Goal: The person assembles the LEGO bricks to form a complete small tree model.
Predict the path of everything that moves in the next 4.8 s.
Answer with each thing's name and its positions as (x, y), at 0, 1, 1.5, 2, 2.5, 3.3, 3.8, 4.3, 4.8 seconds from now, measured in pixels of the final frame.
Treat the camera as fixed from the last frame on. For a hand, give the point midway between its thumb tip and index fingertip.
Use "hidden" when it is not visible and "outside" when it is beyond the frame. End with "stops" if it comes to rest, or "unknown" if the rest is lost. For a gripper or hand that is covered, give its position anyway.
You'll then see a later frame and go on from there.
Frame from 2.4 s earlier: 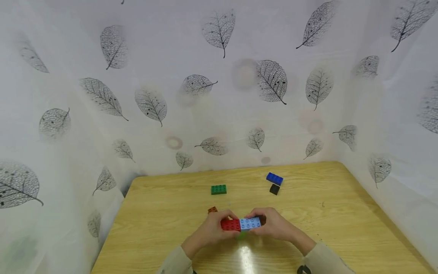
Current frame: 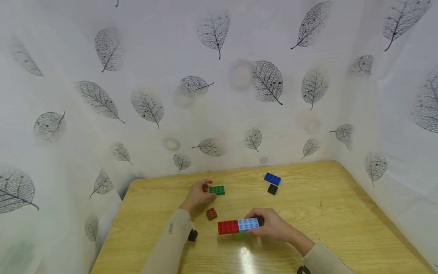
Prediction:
green 2x4 LEGO brick: (217, 190) (220, 190) (228, 198) (230, 210) (233, 221) stops
left hand: (214, 189) (217, 193) (224, 201) (227, 213) (231, 224) (230, 226) stops
right hand: (245, 228) (246, 228) (246, 227) (246, 227) (246, 227) (246, 227) (246, 227) (238, 224) (237, 226)

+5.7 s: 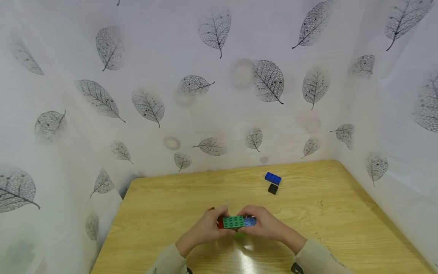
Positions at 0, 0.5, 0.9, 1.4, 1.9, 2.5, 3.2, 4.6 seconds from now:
black 2x2 LEGO brick: (273, 189) (273, 189) (273, 189) (273, 189) (273, 189) (273, 189) (273, 190) (253, 209)
right hand: (237, 226) (237, 225) (238, 226) (248, 210) (274, 189) (278, 190) (275, 192) (254, 212)

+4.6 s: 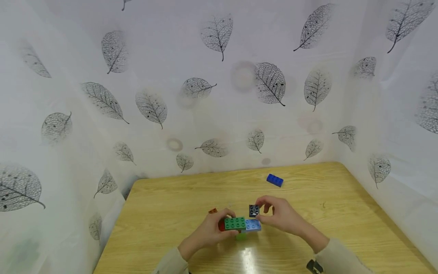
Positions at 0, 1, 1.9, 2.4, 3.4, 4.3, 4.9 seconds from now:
black 2x2 LEGO brick: (254, 210) (250, 222) stops
right hand: (255, 213) (252, 225) (249, 226) (249, 226) (252, 219) (279, 182) (279, 182)

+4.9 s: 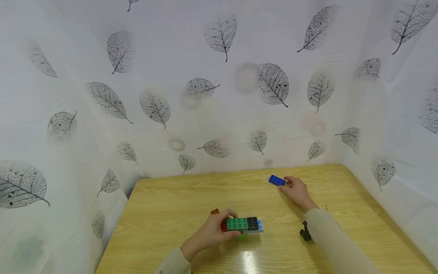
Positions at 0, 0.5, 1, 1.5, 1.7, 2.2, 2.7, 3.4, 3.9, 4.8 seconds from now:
dark blue 2x4 LEGO brick: (277, 181) (277, 181) (271, 182) (258, 189) (254, 194) (247, 206) (244, 213) (242, 219) stops
right hand: (282, 183) (281, 184) (275, 185) (263, 192) (259, 197) (252, 209) (248, 216) (248, 222) stops

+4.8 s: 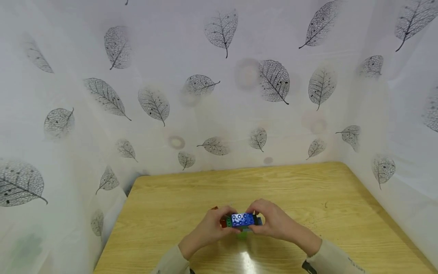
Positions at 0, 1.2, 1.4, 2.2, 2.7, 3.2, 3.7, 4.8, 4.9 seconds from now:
left hand: (240, 225) (241, 222) (241, 222) (239, 219) (220, 204) (213, 210) (213, 213) (217, 214) (218, 212)

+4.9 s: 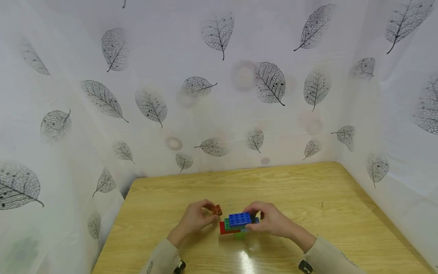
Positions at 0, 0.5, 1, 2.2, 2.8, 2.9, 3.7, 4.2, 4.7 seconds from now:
LEGO tree base (red and light blue bricks on lime trunk): (240, 231) (240, 230) (241, 230) (241, 231) (241, 231) (240, 231) (241, 229) (235, 214) (236, 208)
green 2x4 LEGO brick: (229, 225) (230, 225) (232, 227) (228, 220) (227, 219) (227, 219) (227, 218) (232, 204) (230, 198)
black 2x2 LEGO brick: (253, 219) (253, 220) (254, 219) (254, 219) (254, 220) (254, 219) (253, 217) (244, 202) (243, 196)
dark blue 2x4 LEGO brick: (240, 219) (240, 220) (241, 219) (243, 219) (246, 219) (246, 219) (242, 218) (235, 197) (234, 191)
orange-brown 2x2 LEGO brick: (217, 210) (224, 205) (232, 208) (240, 215) (241, 215) (240, 215) (239, 212) (232, 190) (234, 186)
left hand: (216, 213) (224, 208) (232, 212) (240, 220) (239, 222) (239, 222) (239, 215) (232, 192) (231, 194)
right hand: (245, 221) (245, 222) (244, 221) (245, 221) (244, 221) (245, 221) (243, 216) (240, 202) (241, 197)

